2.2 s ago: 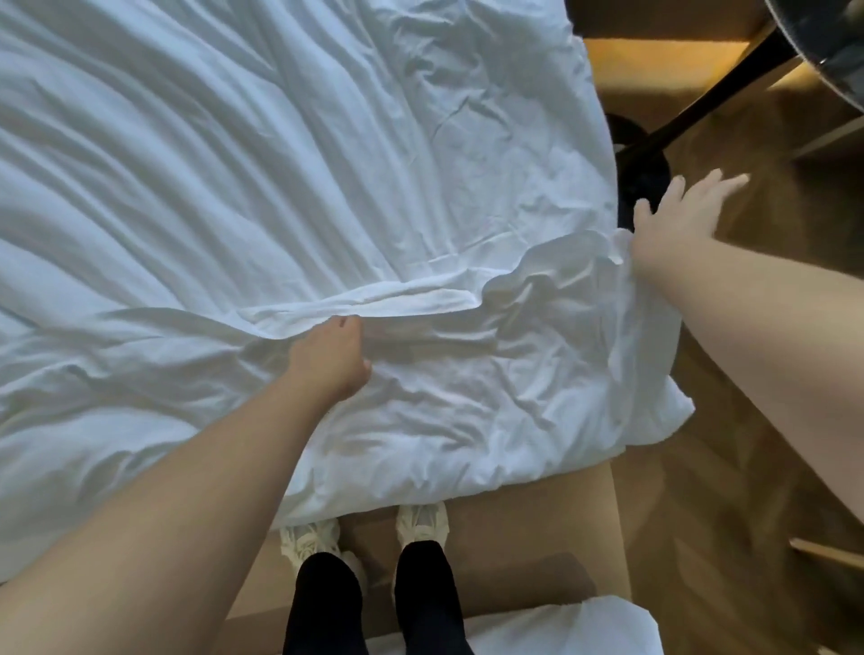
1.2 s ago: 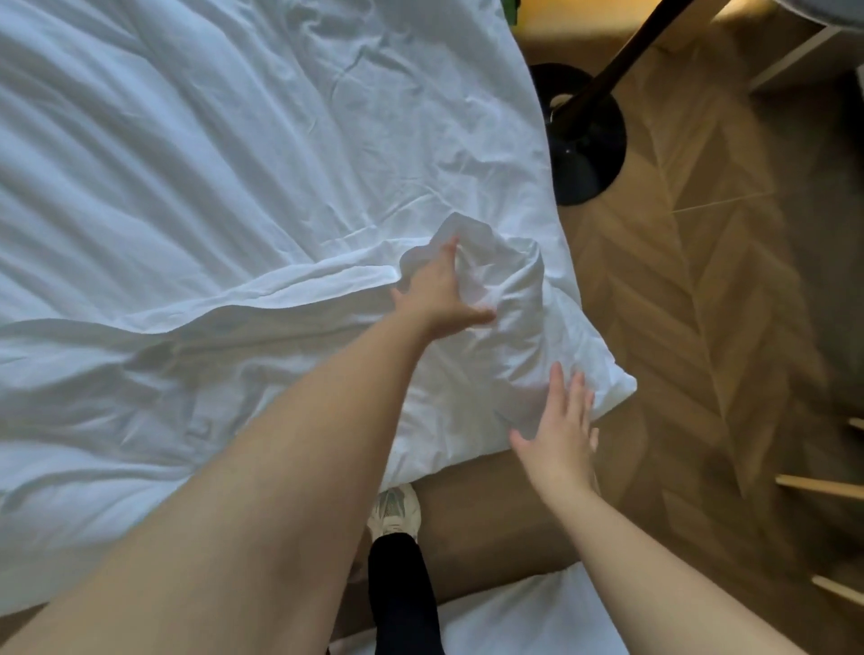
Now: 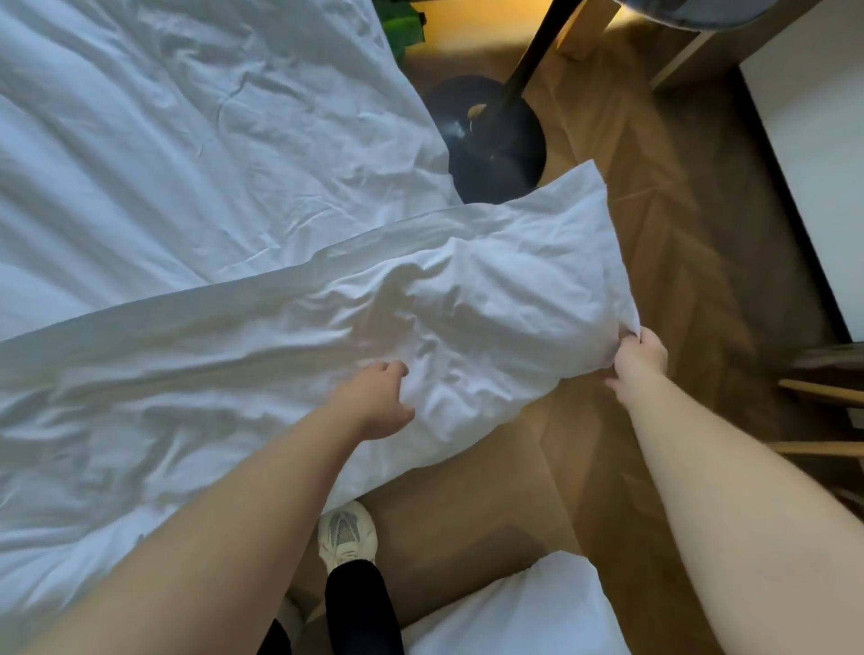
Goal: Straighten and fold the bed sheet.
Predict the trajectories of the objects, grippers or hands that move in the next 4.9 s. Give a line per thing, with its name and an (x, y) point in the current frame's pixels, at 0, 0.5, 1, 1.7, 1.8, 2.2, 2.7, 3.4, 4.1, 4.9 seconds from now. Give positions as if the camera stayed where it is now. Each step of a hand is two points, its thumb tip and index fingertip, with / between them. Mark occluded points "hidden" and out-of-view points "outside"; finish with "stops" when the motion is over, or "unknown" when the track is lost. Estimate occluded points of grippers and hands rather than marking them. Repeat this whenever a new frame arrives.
white duvet sheet: (243, 270) (266, 288) (276, 274) (146, 266) (121, 269) (51, 248) (55, 187) outside outside outside
left hand: (411, 403)/(404, 366) (400, 425)/(403, 366) (404, 411)/(411, 354) (233, 401)/(245, 355) (156, 385)/(165, 347) outside/(11, 314) (95, 291)/(60, 247) outside outside outside
right hand: (628, 335)/(621, 324) (579, 337)/(573, 345) (628, 312)/(619, 304) (366, 327)/(378, 284) (303, 314)/(295, 272) (305, 233)/(301, 233) (201, 277)/(226, 233) (108, 427)/(75, 384) outside outside

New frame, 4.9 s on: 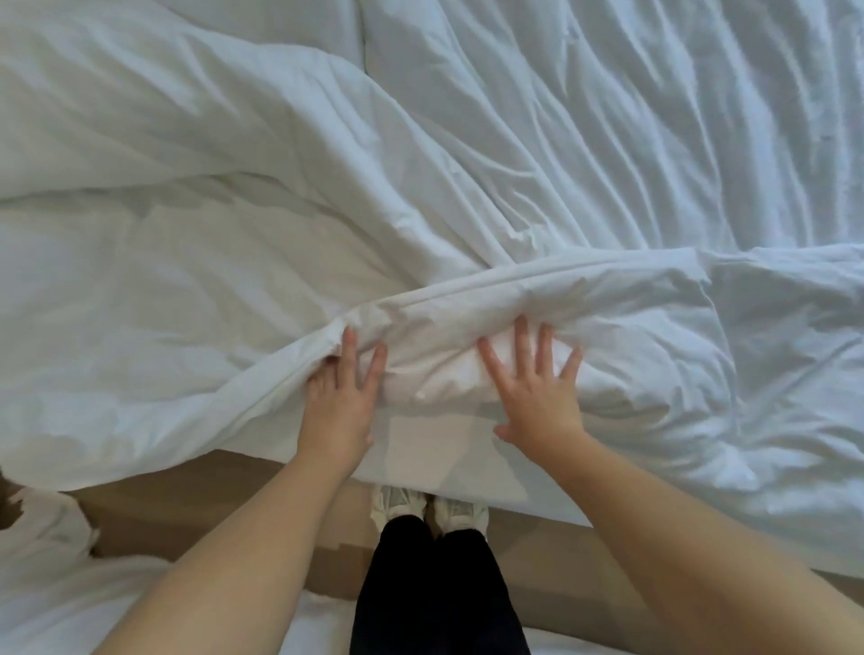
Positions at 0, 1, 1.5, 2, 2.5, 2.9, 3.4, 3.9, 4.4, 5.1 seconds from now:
white duvet sheet: (445, 230) (376, 318) (466, 121) (325, 168) (246, 192) (201, 208) (159, 182) (70, 41) (175, 182) (117, 193)
left hand: (360, 431)/(373, 345) (265, 449)/(259, 403) (253, 63)/(265, 2) (122, 335)/(177, 261) (99, 255)/(141, 238) outside/(26, 344) outside outside outside/(12, 247) outside
right hand: (495, 420)/(491, 334) (447, 429)/(447, 389) (613, 121)/(623, 93) (286, 375)/(299, 284) (287, 324)/(294, 305) (162, 401)/(181, 392) (160, 283)/(174, 276) (100, 114)/(108, 50) (153, 322)/(164, 288) (101, 322)/(119, 288)

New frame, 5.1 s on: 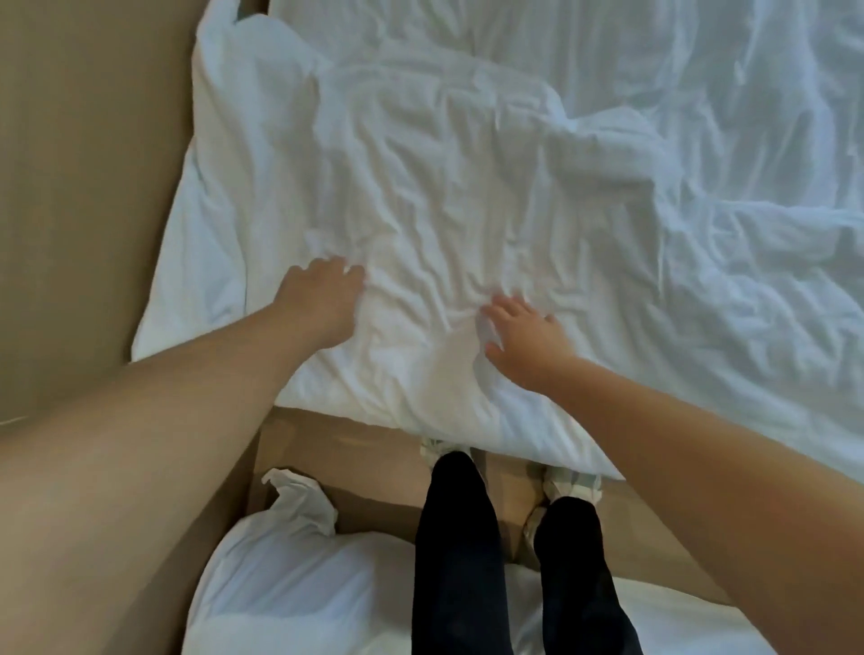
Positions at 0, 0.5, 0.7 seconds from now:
white duvet sheet: (527, 216) (619, 191) (700, 195)
left hand: (343, 301)/(355, 277) (576, 229)/(593, 190) (667, 205)/(677, 162)
right hand: (488, 340)/(483, 304) (770, 266)/(758, 230) (842, 260)/(843, 223)

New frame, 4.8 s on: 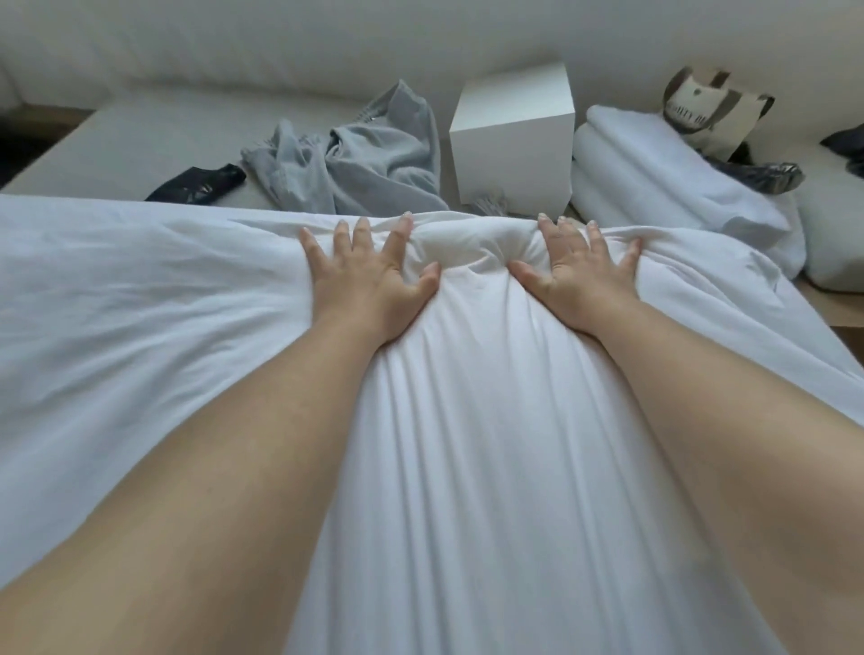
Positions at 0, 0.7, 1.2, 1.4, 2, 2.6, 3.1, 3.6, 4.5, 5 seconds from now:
white duvet sheet: (459, 405) (449, 456) outside hidden hidden hidden hidden hidden hidden hidden
left hand: (436, 261)/(405, 210) (401, 340)/(402, 353) unknown
right hand: (511, 261)/(543, 215) (562, 330)/(559, 334) outside unknown

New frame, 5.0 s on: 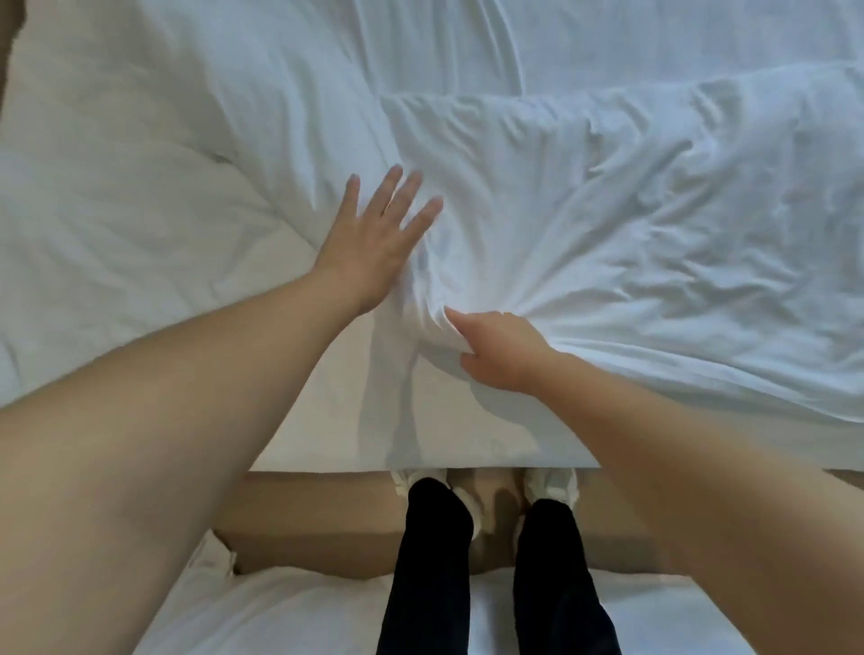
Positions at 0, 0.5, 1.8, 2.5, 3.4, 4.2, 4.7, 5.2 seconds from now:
white duvet sheet: (445, 257) (365, 264) (140, 269) (175, 309) (124, 282) (282, 288) (420, 279) (261, 286)
left hand: (379, 247)/(430, 190) (313, 403)/(320, 367) outside (4, 242)/(7, 203) outside (246, 301)/(229, 263) (412, 331)/(405, 290) (144, 356)/(126, 314)
right hand: (468, 348)/(440, 310) (462, 389)/(446, 366) (137, 379)/(130, 383) (185, 253)/(172, 205) (145, 183)/(149, 120) (316, 286)/(315, 248) (461, 330)/(463, 289) (318, 368)/(323, 320)

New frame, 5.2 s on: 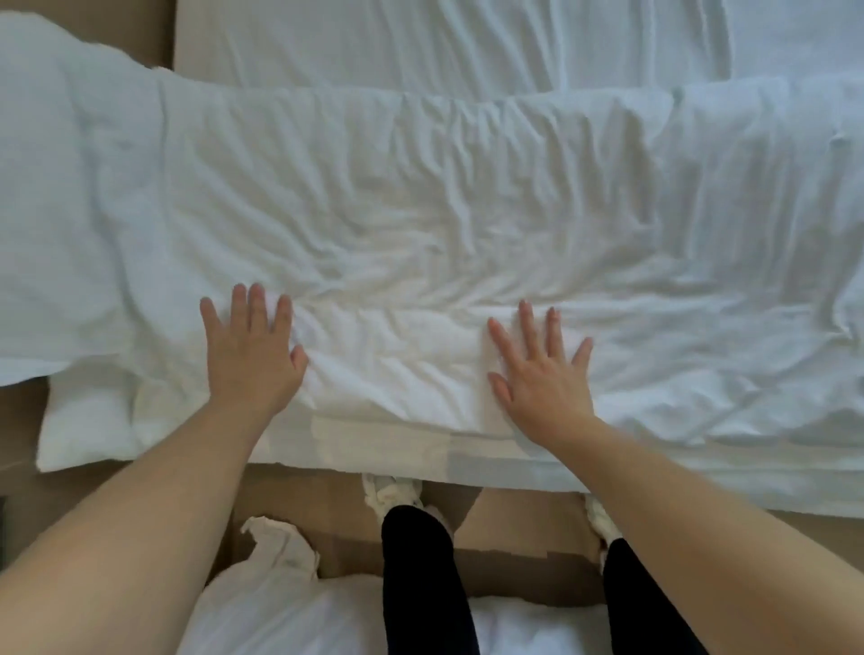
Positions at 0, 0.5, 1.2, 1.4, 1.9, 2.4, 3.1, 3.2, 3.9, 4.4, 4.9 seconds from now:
white duvet sheet: (432, 270) (270, 275) (300, 288) (307, 298) (301, 275) (424, 279) (653, 277) (666, 279) outside outside outside
left hand: (298, 338)/(279, 291) (67, 366)/(96, 323) (109, 140)/(103, 75) (96, 169)/(89, 136) (83, 94)/(86, 23) (346, 250)/(318, 204) (638, 386)/(628, 326) (632, 404)/(611, 342) (835, 481)/(839, 420) outside outside
right hand: (490, 367)/(496, 314) (271, 399)/(249, 366) (265, 246)/(244, 186) (296, 272)/(286, 207) (289, 246)/(285, 195) (543, 264)/(557, 222) (722, 387)/(709, 338) (782, 400)/(788, 349) outside outside outside

